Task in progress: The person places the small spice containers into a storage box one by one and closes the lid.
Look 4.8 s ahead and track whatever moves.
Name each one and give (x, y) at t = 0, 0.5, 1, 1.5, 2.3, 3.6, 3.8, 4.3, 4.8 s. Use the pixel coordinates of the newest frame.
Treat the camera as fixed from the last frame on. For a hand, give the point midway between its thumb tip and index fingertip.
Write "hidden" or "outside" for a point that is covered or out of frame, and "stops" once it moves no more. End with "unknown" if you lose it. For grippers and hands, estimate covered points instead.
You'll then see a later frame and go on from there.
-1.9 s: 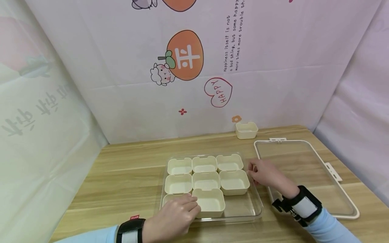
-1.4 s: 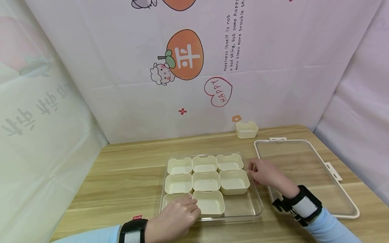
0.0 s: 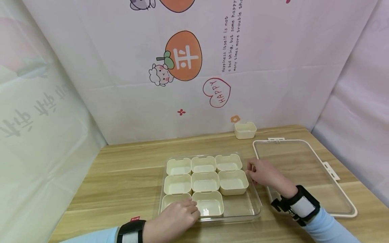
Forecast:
left hand: (196, 213) (196, 217) (201, 210) (215, 190) (229, 152) (241, 134) stops

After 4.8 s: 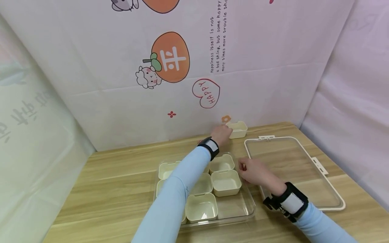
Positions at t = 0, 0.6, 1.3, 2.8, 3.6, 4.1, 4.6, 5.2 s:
small cream spice container: (237, 130) (236, 130) (234, 134) (243, 131) (240, 132) (237, 136) (232, 141) (226, 149)
left hand: (232, 134) (232, 135) (233, 137) (240, 134) (235, 138) (232, 143) (226, 148) (220, 157)

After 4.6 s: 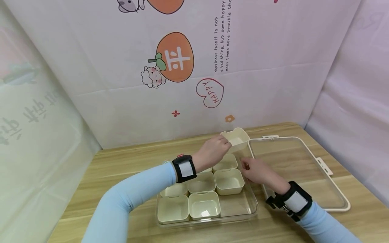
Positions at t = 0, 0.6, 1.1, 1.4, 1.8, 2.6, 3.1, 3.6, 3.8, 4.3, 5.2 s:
small cream spice container: (235, 140) (229, 148) (225, 154) (224, 159) (225, 167) (228, 179) (232, 187) (236, 196) (237, 198) (236, 201) (235, 201)
left hand: (229, 147) (223, 156) (219, 162) (217, 167) (217, 174) (218, 186) (221, 195) (224, 203) (224, 205) (223, 209) (221, 213)

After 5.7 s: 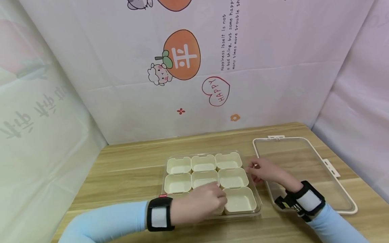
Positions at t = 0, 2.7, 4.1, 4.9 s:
clear box lid with cream rim and latches: (300, 173) hidden hidden (283, 166)
left hand: (221, 202) (170, 170) stops

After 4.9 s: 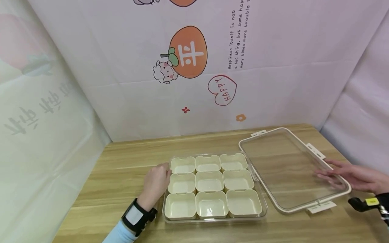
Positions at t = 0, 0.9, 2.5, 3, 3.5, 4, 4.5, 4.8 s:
clear box lid with cream rim and latches: (291, 169) (288, 160) hidden hidden (275, 154) (271, 158) (266, 161) (262, 162)
right hand: (330, 167) (329, 158) unknown

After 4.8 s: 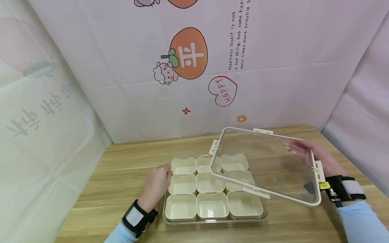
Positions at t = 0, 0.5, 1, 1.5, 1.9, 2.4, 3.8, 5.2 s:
clear box lid with cream rim and latches: (263, 163) (257, 165) (251, 167) (245, 169) (241, 172) (236, 172) (221, 177) (213, 180)
left hand: (174, 175) (174, 175) (174, 175) (174, 175) (174, 175) (174, 175) (168, 177) (157, 179)
right hand: (300, 141) (293, 141) (284, 142) (274, 142) (270, 143) (265, 144) (247, 146) (238, 148)

